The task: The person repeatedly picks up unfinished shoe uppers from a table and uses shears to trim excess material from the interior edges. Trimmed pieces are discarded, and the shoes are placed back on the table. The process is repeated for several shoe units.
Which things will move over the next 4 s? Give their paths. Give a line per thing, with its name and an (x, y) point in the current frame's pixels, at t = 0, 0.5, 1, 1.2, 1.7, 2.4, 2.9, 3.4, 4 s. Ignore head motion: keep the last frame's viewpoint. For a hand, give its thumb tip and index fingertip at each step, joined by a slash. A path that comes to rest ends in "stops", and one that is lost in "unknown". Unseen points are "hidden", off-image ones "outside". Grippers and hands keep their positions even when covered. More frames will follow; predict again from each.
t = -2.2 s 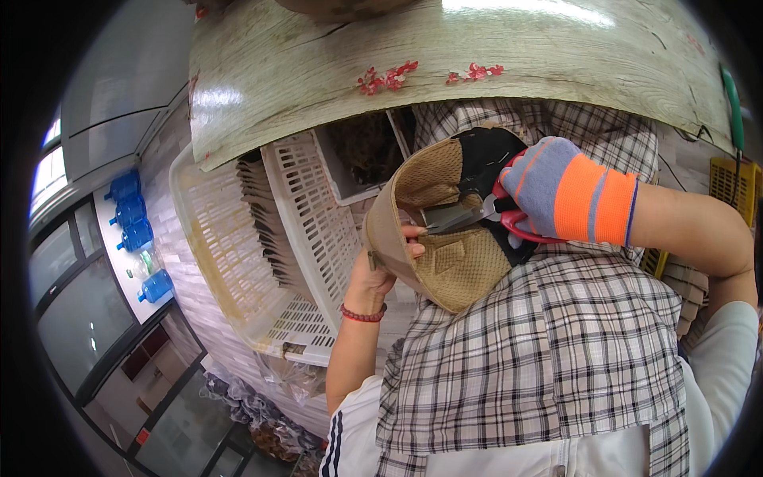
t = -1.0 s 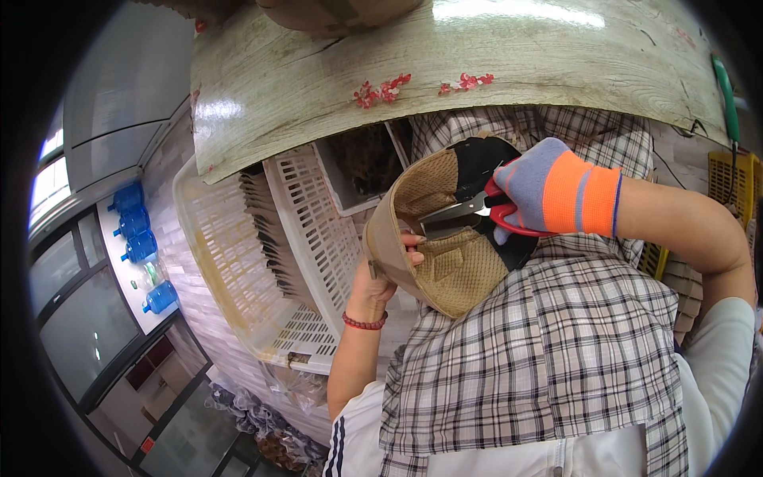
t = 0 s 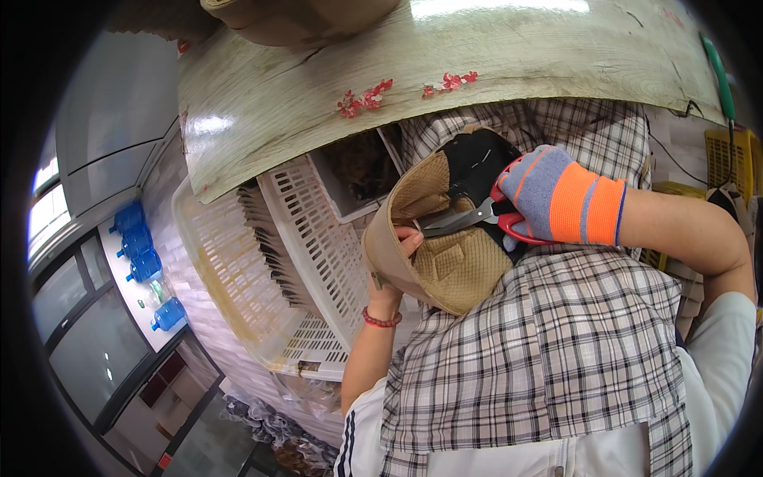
red-handled shears: (486, 211) (487, 211) (482, 212) (484, 202) (460, 197) (505, 211) (490, 194) (483, 205) (470, 209)
tan shoe upper: (439, 224) (439, 223) (436, 225) (436, 220) (437, 217) (438, 216) (427, 223) (432, 221) (433, 239)
left hand: (416, 236)/(414, 236) (405, 236)/(404, 234) (385, 223)/(376, 200) (374, 209)/(377, 184) (364, 202)/(371, 179) (390, 194)/(389, 173) (378, 200)/(383, 180) (401, 249)/(401, 242) (405, 253)/(403, 237)
right hand: (507, 224)/(505, 196) (507, 221)/(509, 195) (510, 234)/(525, 202) (500, 224)/(530, 218) (453, 214)/(510, 215) (514, 204)/(542, 243) (502, 197)/(527, 219) (497, 239)/(510, 190) (495, 235)/(505, 183)

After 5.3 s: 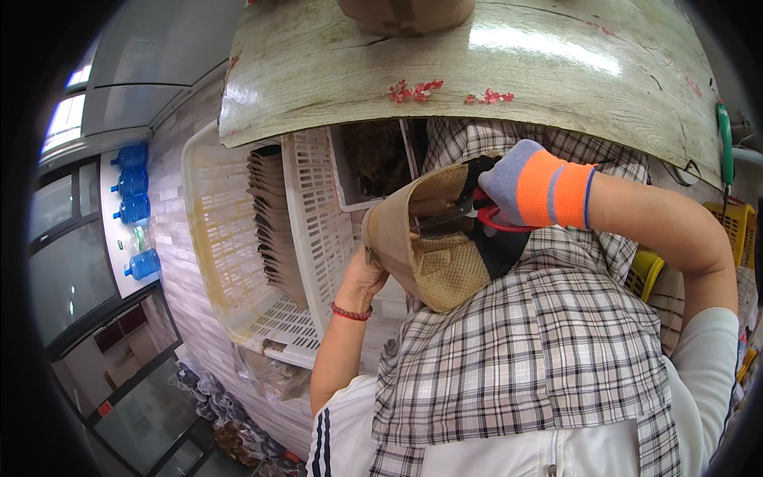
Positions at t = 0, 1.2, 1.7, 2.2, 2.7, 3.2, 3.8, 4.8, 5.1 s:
red-handled shears: (470, 207) (572, 190) (574, 188) (599, 189) (556, 190) (522, 177) (493, 172) (489, 175) (511, 153)
tan shoe upper: (434, 234) outside outside stops
tan shoe upper: hidden hidden hidden hidden (470, 206) (467, 191) (465, 194) (458, 197) (450, 195)
right hand: (495, 225)/(505, 194) (569, 215)/(568, 208) (573, 217)/(574, 209) (593, 214)/(587, 200) (571, 202)/(575, 179) (539, 186)/(542, 163) (520, 179)/(516, 152) (510, 178)/(513, 158) (526, 165)/(527, 146)

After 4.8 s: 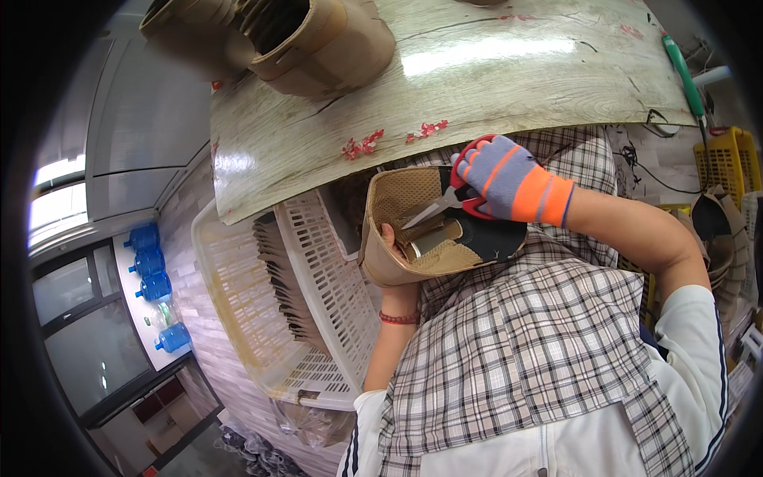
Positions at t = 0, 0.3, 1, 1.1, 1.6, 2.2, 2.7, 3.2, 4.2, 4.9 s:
red-handled shears: (451, 199) (464, 173) (448, 247) (448, 244) (473, 217) (491, 224) (492, 225) (463, 237) (464, 235) (439, 228)
tan shoe upper: (432, 227) (424, 227) (422, 251) (423, 251) (429, 249) stops
left hand: (383, 223)/(385, 206) (371, 227)/(371, 208) (404, 283)/(404, 272) (406, 284)/(404, 272) (408, 283)/(405, 269) (406, 281)/(407, 264) (409, 283)/(404, 263) (411, 285)/(407, 266) (380, 260)/(379, 241) (371, 242)/(376, 228)
right hand: (471, 197)/(468, 177) (481, 180)/(477, 162) (470, 244)/(460, 227) (468, 244)/(459, 227) (489, 225)/(486, 207) (509, 229)/(502, 211) (507, 233)/(503, 216) (481, 262)/(486, 215) (467, 249)/(511, 240) (431, 247)/(488, 238)

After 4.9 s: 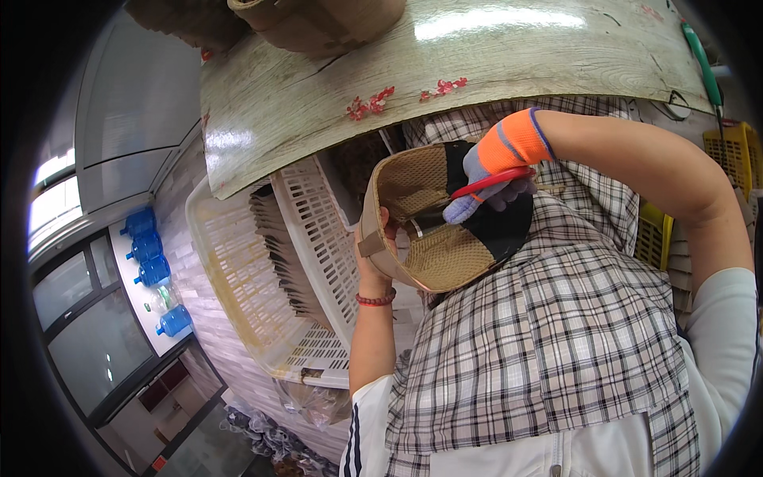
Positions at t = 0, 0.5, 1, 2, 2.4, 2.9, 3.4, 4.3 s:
red-handled shears: (455, 196) (455, 205) (498, 188) (498, 210) (513, 187) (545, 166) (537, 174) (619, 132)
tan shoe upper: (439, 218) (437, 219) (442, 205) (448, 226) (447, 219) (199, 250) outside (321, 13)
tan shoe upper: hidden hidden outside outside outside outside outside (482, 22)
left hand: (377, 212)/(382, 198) (377, 212)/(379, 197) (403, 190)/(409, 177) (423, 264)/(417, 230) (417, 251)/(409, 224) (195, 300)/(185, 275) outside (321, 67)/(358, 54)
right hand: (448, 217)/(507, 208) (454, 230)/(503, 208) (507, 170)/(533, 225) (518, 218)/(511, 190) (525, 205)/(524, 184) (545, 190)/(552, 168) (539, 199)/(547, 175) (605, 164)/(599, 130)

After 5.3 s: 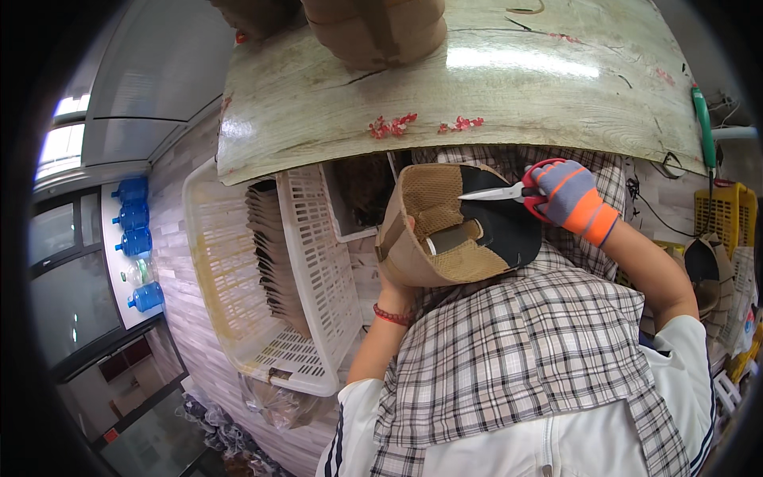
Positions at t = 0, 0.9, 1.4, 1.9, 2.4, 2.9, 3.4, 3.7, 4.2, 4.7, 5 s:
red-handled shears: (517, 192) (516, 199) (517, 208) (504, 226) (469, 202) (474, 199) (468, 204) (484, 183) (501, 248) (503, 230) (460, 246)
tan shoe upper: (453, 227) (451, 227) (452, 225) (450, 226) (447, 229) (449, 233) (447, 231) (447, 232) (433, 240) (437, 245) (430, 244)
left hand: (404, 219)/(410, 204) (409, 218)/(410, 200) (404, 221)/(409, 205) (406, 216)/(406, 199) (393, 212)/(404, 193) (393, 211)/(406, 193) (393, 212)/(405, 193) (387, 211)/(400, 193) (404, 280)/(400, 257) stops
right hand: (533, 202)/(534, 185) (536, 204)/(537, 187) (534, 217)/(534, 199) (515, 221)/(519, 211) (494, 207)/(491, 181) (496, 202)/(493, 181) (492, 205)/(490, 183) (505, 194)/(503, 175) (517, 252)/(516, 233) (516, 243)/(517, 222) (483, 251)/(482, 229)

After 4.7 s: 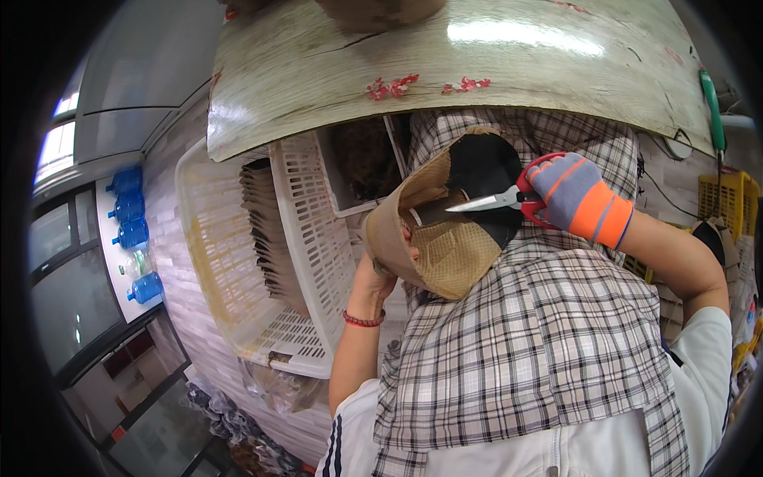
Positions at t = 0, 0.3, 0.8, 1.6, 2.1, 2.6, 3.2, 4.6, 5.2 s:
red-handled shears: (513, 198) (467, 214) (488, 192) (470, 217) (487, 203) (455, 188) (479, 207) (548, 160) (544, 164)
tan shoe upper: (441, 215) (433, 214) (438, 213) (435, 218) (437, 210) (432, 207) (435, 202) outside outside
stack of tan shoe uppers: (381, 21) (381, 21) (381, 21) (381, 21) (381, 21) (381, 21) (381, 21) (381, 21) outside
left hand: (407, 249)/(403, 233) (409, 249)/(405, 232) (411, 250)/(413, 231) (411, 250)/(411, 229) (393, 231)/(393, 212) (373, 193)/(376, 178) (384, 184)/(388, 164) outside unknown
right hand: (527, 212)/(527, 190) (491, 220)/(490, 197) (503, 206)/(506, 182) (481, 250)/(507, 210) (495, 220)/(518, 207) (462, 208)/(500, 213) (481, 223)/(523, 224) (570, 165)/(545, 201) (556, 176)/(536, 202)

